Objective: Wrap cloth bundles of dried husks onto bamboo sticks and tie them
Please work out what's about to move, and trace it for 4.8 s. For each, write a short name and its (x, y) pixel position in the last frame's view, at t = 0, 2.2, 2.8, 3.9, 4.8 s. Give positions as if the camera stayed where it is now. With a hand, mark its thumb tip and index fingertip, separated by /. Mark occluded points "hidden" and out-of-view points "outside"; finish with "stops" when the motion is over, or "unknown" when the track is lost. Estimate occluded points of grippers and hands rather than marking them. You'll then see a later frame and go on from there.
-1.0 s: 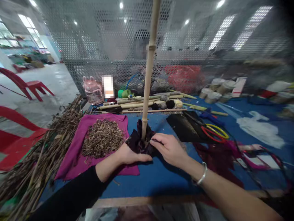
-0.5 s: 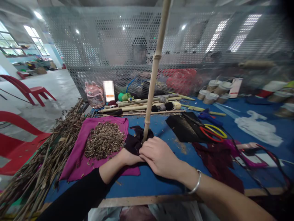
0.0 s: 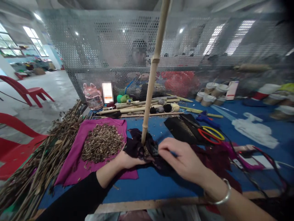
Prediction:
long bamboo stick: (153, 71) (156, 74) (147, 75) (136, 72) (125, 67)
dark cloth bundle of husks: (143, 150) (146, 149) (144, 150) (144, 153) (150, 154)
left hand: (150, 161)/(146, 157) (149, 162)/(143, 163) (153, 171)/(148, 163) (151, 164)/(152, 152) unknown
right hand: (158, 150)/(160, 155) (141, 177)/(140, 173) (153, 155)/(151, 162) (150, 153)/(151, 150) (164, 140)/(160, 161)

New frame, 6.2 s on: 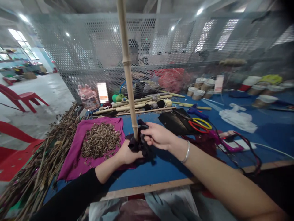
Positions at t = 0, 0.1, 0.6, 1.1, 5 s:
long bamboo stick: (128, 71) (128, 71) (114, 73) (119, 71) (128, 56)
dark cloth bundle of husks: (142, 144) (140, 142) (144, 145) (137, 143) (141, 151)
left hand: (148, 153)/(148, 146) (147, 152)/(146, 145) (145, 142)/(144, 145) (150, 154)/(146, 142) (141, 177)/(148, 164)
right hand: (140, 133)/(139, 128) (143, 128)/(143, 122) (148, 150)/(147, 149) (148, 147)/(143, 150) unknown

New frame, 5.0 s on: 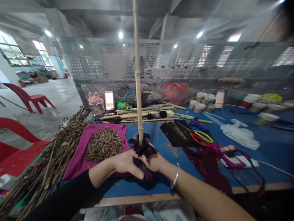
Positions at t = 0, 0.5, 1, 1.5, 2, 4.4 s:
long bamboo stick: (138, 74) (132, 74) (122, 67) (99, 74) (92, 86) (104, 82)
dark cloth bundle of husks: (144, 157) (143, 149) (139, 144) (137, 146) (139, 147) (142, 151)
blue glue gun: (197, 123) (197, 123) (197, 123) (197, 123) (197, 123) (193, 114)
left hand: (144, 181)/(150, 171) (152, 176)/(150, 169) (147, 150)/(147, 147) (144, 152)/(143, 152) (144, 155)/(144, 153) (144, 151)/(143, 151)

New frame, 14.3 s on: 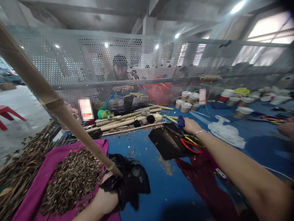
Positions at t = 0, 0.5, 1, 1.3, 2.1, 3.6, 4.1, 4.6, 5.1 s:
long bamboo stick: hidden (58, 90) (38, 92) (67, 88) (104, 78) (67, 77) (66, 90) (83, 80) (30, 84)
dark cloth bundle of husks: hidden (127, 184) (130, 188) (131, 187) (129, 181) (124, 171) (127, 180) (131, 190) (132, 193)
blue glue gun: (181, 122) (182, 125) (184, 128) stops
right hand: (183, 127)/(183, 122) (169, 129)/(175, 128) (129, 171)/(130, 166) (129, 177)/(133, 170) (122, 172)/(122, 166) (116, 178)/(113, 174) (113, 184)/(115, 181) (114, 188)/(114, 187) (116, 195)/(121, 192)

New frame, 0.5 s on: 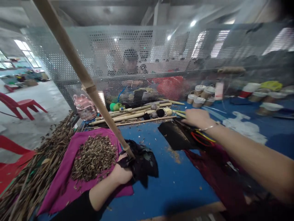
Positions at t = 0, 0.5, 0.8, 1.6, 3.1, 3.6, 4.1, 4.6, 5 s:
long bamboo stick: (85, 80) (71, 81) (92, 78) (122, 69) (91, 69) (94, 79) (110, 68) (78, 71) (165, 34)
dark cloth bundle of husks: (141, 163) (143, 166) (143, 166) (142, 161) (137, 153) (139, 160) (143, 168) (144, 171) (148, 166)
left hand: (142, 161)/(142, 165) (142, 167)/(143, 168) (143, 164)/(146, 165) (146, 165)/(151, 161) (142, 147)/(140, 142) (89, 95)/(111, 119) (92, 68)/(120, 89) (48, 7)/(64, 81) (107, 123)/(122, 111)
right hand: (180, 121)/(186, 120) (142, 153)/(143, 150) (142, 158)/(145, 154) (136, 153)/(136, 148) (130, 159)/(127, 155) (128, 162)/(129, 161) (129, 165)/(129, 164) (131, 171)/(134, 169) (133, 155)/(133, 160)

